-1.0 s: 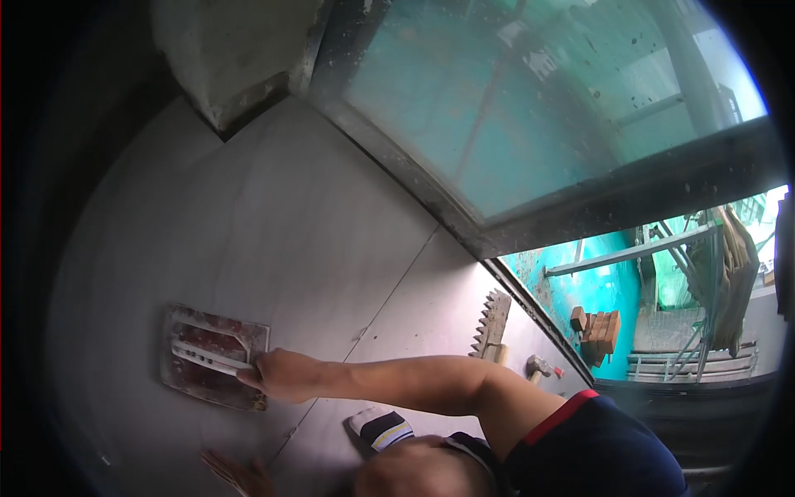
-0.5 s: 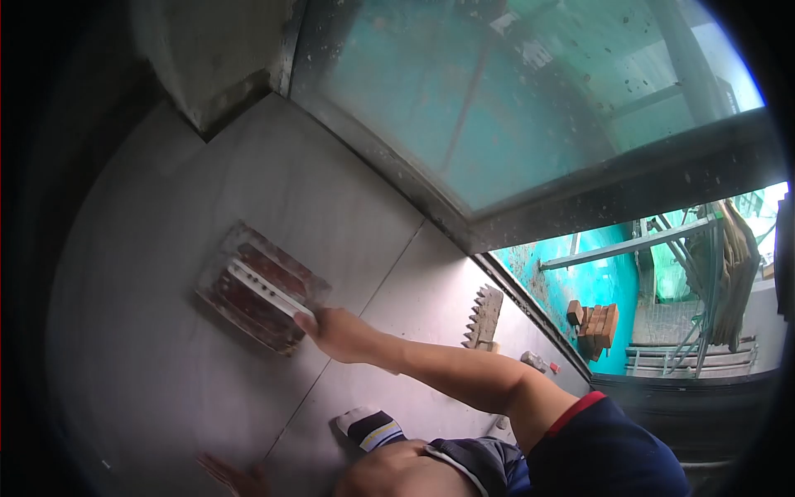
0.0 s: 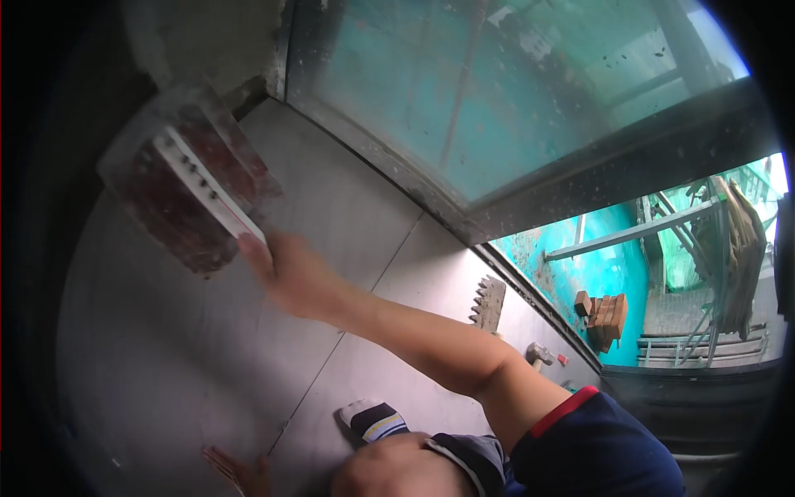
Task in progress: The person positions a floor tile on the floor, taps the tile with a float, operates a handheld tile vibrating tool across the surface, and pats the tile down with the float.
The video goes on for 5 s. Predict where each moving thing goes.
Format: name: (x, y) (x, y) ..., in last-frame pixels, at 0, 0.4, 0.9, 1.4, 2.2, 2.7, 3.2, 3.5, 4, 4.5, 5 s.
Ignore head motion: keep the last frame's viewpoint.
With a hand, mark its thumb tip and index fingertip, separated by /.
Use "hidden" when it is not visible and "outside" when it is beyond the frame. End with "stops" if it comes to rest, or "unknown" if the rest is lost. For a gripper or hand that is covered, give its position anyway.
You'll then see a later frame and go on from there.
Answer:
red rectangular tile float with white handle: (193, 183) (268, 288) (121, 168) (133, 342) hidden (122, 480) (186, 451) (188, 446) hidden (115, 454) (107, 403)
left hand: (262, 457)/(212, 449) (264, 457)/(215, 446) (207, 475)/(181, 476) unknown
right hand: (248, 237)/(265, 261) (308, 305)/(337, 325) (154, 174)/(151, 157) (142, 335)/(153, 299) (86, 439)/(114, 441) (127, 481)/(154, 480) (202, 458)/(227, 444) (207, 451)/(234, 441) (91, 444)/(119, 443) (114, 446)/(137, 451) (114, 407)/(139, 402)

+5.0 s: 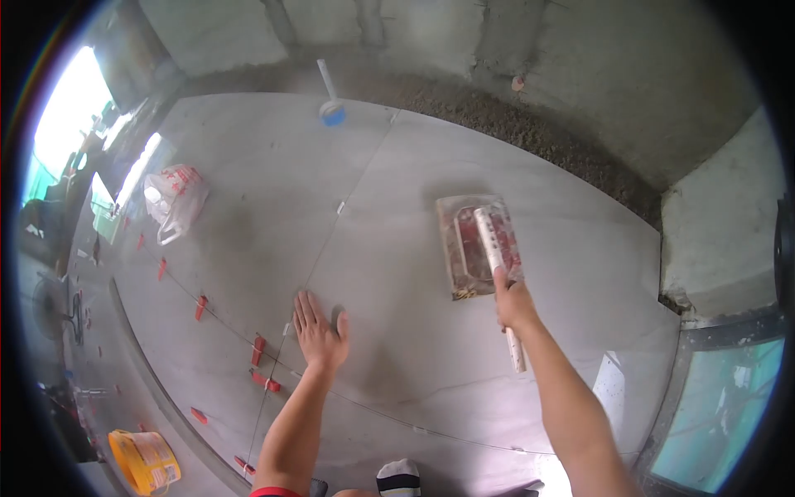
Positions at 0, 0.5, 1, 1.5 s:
red rectangular tile float with white handle: (479, 246) (538, 123) (446, 212) (408, 249)
left hand: (343, 314)/(307, 294) (364, 290)/(322, 269) stops
right hand: (496, 268)/(498, 299) (580, 174)/(559, 210) (495, 232)/(493, 271) (455, 262)/(465, 304)

